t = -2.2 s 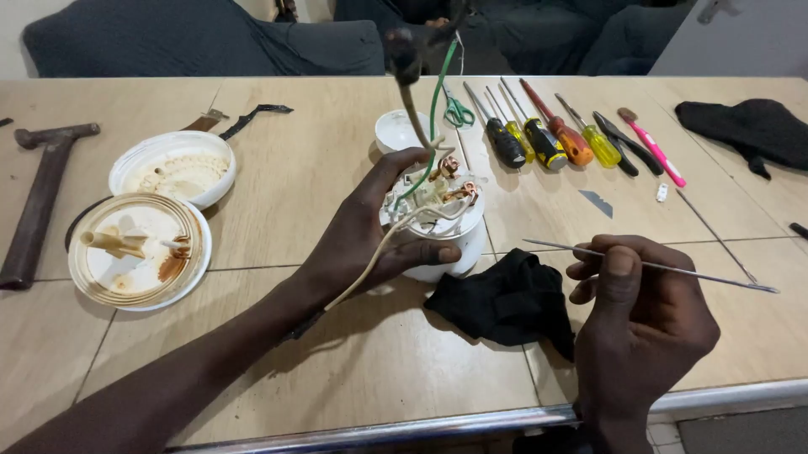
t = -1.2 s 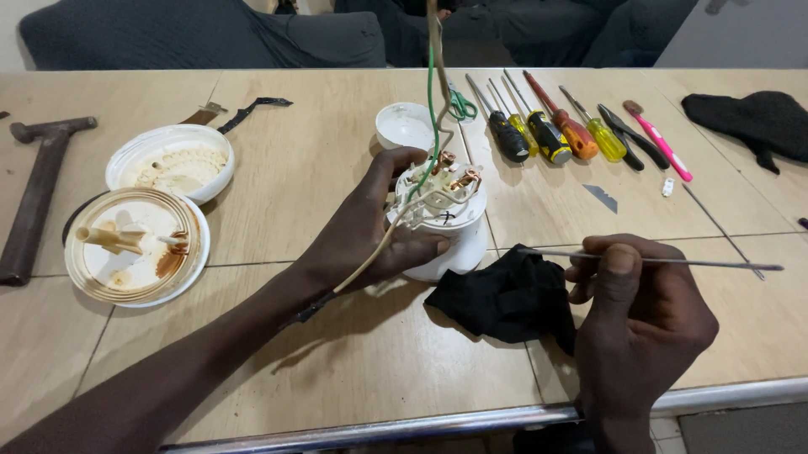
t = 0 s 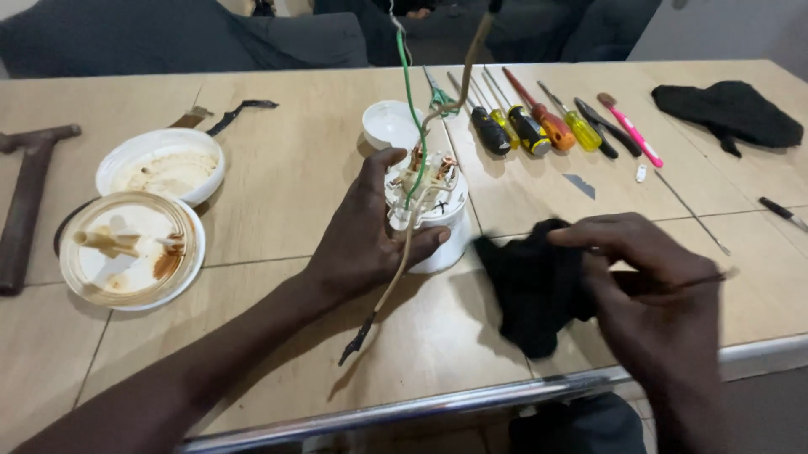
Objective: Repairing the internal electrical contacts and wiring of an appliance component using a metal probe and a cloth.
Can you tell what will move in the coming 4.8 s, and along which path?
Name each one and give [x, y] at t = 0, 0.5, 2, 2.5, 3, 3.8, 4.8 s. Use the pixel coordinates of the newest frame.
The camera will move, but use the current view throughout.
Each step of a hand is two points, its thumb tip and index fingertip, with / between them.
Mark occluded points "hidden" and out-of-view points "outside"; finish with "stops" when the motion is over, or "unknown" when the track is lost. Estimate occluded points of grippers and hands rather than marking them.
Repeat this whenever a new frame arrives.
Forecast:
white appliance housing with wires: [425, 202] [428, 201] [431, 204] [432, 199] [440, 201] [438, 197] [439, 191]
long thin metal probe: [669, 285] [498, 239] hidden [488, 236] [506, 217] [505, 207] [511, 210]
black cloth: [537, 284] [484, 282] [533, 302] [530, 308] [528, 309] [526, 311] [515, 314]
right hand: [594, 258]/[560, 239] [499, 226]/[481, 199] [500, 216]/[507, 195] [500, 220]/[469, 203] [494, 205]/[482, 197] [470, 211]/[476, 215] [460, 237]/[456, 229]

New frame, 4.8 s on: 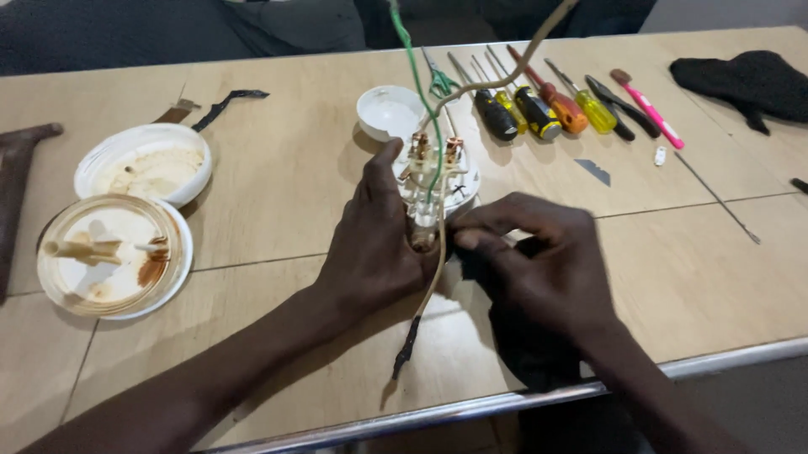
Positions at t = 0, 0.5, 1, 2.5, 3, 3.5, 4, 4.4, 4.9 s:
white appliance housing with wires: [436, 183] [435, 187] [438, 181] [446, 186] [450, 185] stops
long thin metal probe: [515, 203] [519, 205] [591, 207] [569, 259] [570, 255] [580, 237] [571, 227] [589, 231] [573, 256]
black cloth: [520, 322] [517, 320] [515, 298] [511, 326] [516, 324] [524, 320] [531, 323] [530, 319] [524, 328]
left hand: [447, 238]/[396, 144] [456, 235]/[414, 134] [439, 226]/[418, 138] [454, 245]/[428, 143] [458, 242]/[431, 146] [457, 246]/[434, 141] [463, 244]/[439, 147] [457, 237]/[436, 143] [460, 244]/[435, 142]
right hand: [459, 235]/[455, 226] [468, 213]/[466, 208] [607, 192]/[518, 222] [474, 237]/[495, 244] [478, 237]/[502, 249] [489, 229]/[521, 238] [488, 229]/[520, 234] [503, 221]/[539, 229] [483, 233]/[512, 251]

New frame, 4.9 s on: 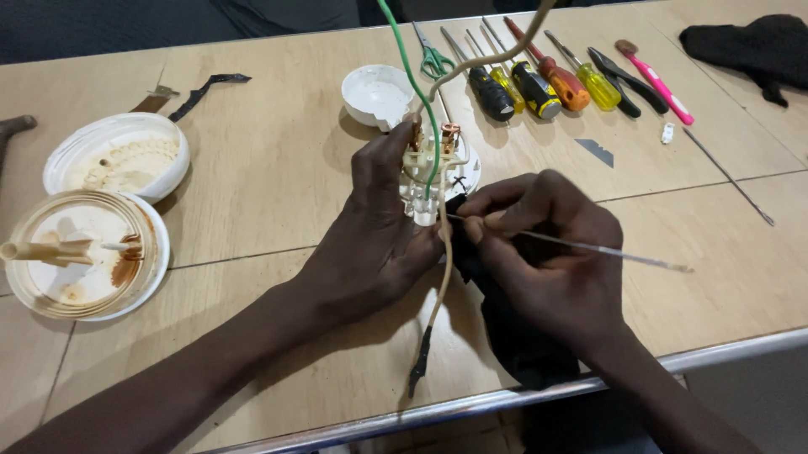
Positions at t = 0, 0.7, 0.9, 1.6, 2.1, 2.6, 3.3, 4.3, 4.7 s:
long thin metal probe: [568, 242] [558, 277] [557, 274] [562, 259] [571, 220] [569, 205] [575, 200] [571, 211] [566, 219]
black cloth: [515, 322] [504, 332] [506, 336] [524, 335] [518, 320] [521, 314] [520, 315] [512, 318] [511, 320]
right hand: [470, 220]/[502, 239] [462, 242]/[480, 251] [450, 234]/[488, 256] [454, 235]/[477, 239] [468, 209]/[495, 220] [475, 202]/[491, 212] [483, 213]/[512, 223] [467, 209]/[500, 222] [467, 219]/[505, 225]

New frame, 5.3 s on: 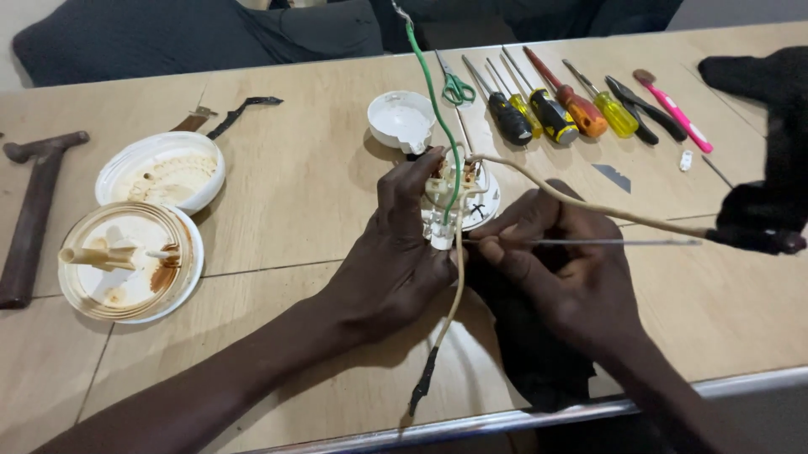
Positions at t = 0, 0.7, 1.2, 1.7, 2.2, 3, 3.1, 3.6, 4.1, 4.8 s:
white appliance housing with wires: [458, 198] [464, 203] [454, 201] [451, 207] [448, 198] [468, 196] [470, 198] [466, 198] [477, 201] [469, 196]
long thin metal probe: [581, 242] [623, 249] [638, 221] [547, 234] [508, 267] [565, 293] [592, 288] [532, 264] [543, 274] [562, 291]
black cloth: [533, 334] [538, 328] [533, 314] [538, 324] [531, 323] [539, 320] [544, 322] [540, 329] [549, 323] [542, 320]
left hand: [456, 256]/[438, 153] [465, 261]/[438, 155] [475, 275]/[435, 155] [470, 271]/[441, 162] [474, 262]/[437, 152] [488, 266]/[455, 153] [488, 266]/[459, 151] [488, 262]/[456, 150] [494, 275]/[466, 155] [488, 263]/[458, 153]
right hand: [486, 247]/[507, 249] [597, 242]/[554, 267] [531, 228]/[545, 195] [490, 197]/[500, 193] [527, 264]/[480, 196] [498, 246]/[485, 223] [508, 242]/[487, 218] [496, 252]/[473, 192] [504, 240]/[481, 209] [514, 241]/[478, 220]

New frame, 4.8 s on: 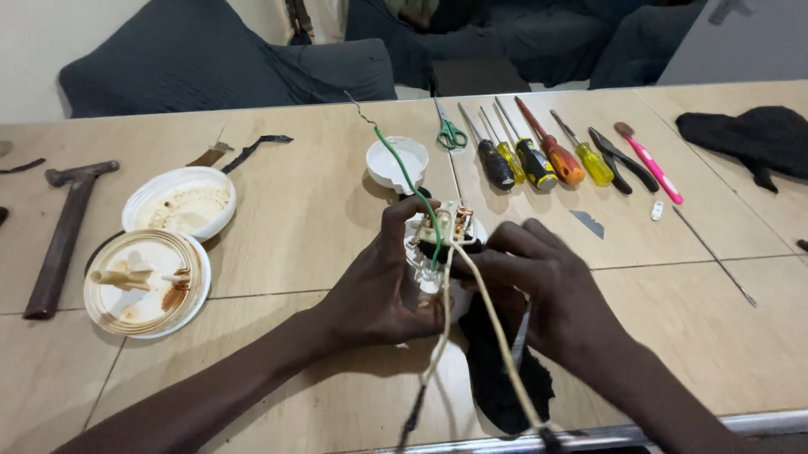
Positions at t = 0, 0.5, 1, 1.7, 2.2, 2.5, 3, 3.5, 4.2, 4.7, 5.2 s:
white appliance housing with wires: [443, 246] [438, 237] [433, 235] [428, 237] [425, 239] [425, 246] [418, 236] [428, 233] [432, 244] [423, 236] [417, 251]
long thin metal probe: [521, 334] [474, 328] [459, 316] [473, 261] [423, 291] [430, 291] [414, 319] [521, 351] [636, 369] [599, 360] [591, 356]
black cloth: [502, 359] [500, 374] [497, 376] [499, 358] [477, 361] [489, 366] [480, 381] [493, 319] [527, 331] [520, 337] [518, 334]
left hand: [458, 305]/[434, 209] [452, 294]/[424, 207] [458, 293]/[421, 198] [451, 289]/[422, 204] [449, 295]/[420, 205] [469, 320]/[423, 210] [433, 283]/[405, 204] [456, 289]/[424, 213] [431, 285]/[410, 198] [452, 312]/[392, 195] [416, 293]/[392, 190]
right hand: [483, 286]/[451, 267] [455, 281]/[452, 236] [462, 283]/[445, 246] [472, 295]/[449, 225] [468, 285]/[451, 239] [473, 281]/[454, 249] [480, 325]/[444, 219] [488, 317]/[461, 267] [559, 295]/[542, 279] [544, 303]/[530, 279] [538, 299]/[523, 282]

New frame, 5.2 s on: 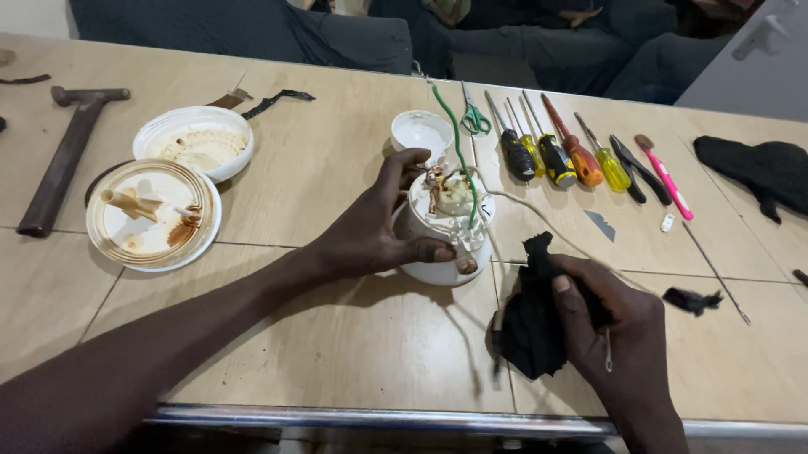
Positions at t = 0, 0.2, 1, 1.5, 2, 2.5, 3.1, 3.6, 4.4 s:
long thin metal probe: [607, 340] [609, 339] [533, 334] [485, 331] [694, 328] [581, 226] [575, 200] [569, 178] [553, 230]
black cloth: [535, 313] [530, 314] [653, 297] [502, 262] [513, 299] [499, 287] stops
left hand: [446, 257]/[428, 154] [455, 271]/[435, 166] [458, 282]/[436, 176] [459, 266]/[425, 155] [465, 242]/[438, 172] [465, 241]/[438, 170] [464, 248]/[439, 171] [464, 252]/[436, 171] [469, 256]/[442, 178]
right hand: [562, 280]/[547, 263] [563, 279]/[545, 265] [752, 301]/[713, 235] [498, 273]/[477, 248] [672, 287]/[565, 277] [506, 219]/[528, 227] [488, 199]/[492, 213] [493, 184]/[502, 214] [484, 207]/[494, 220]

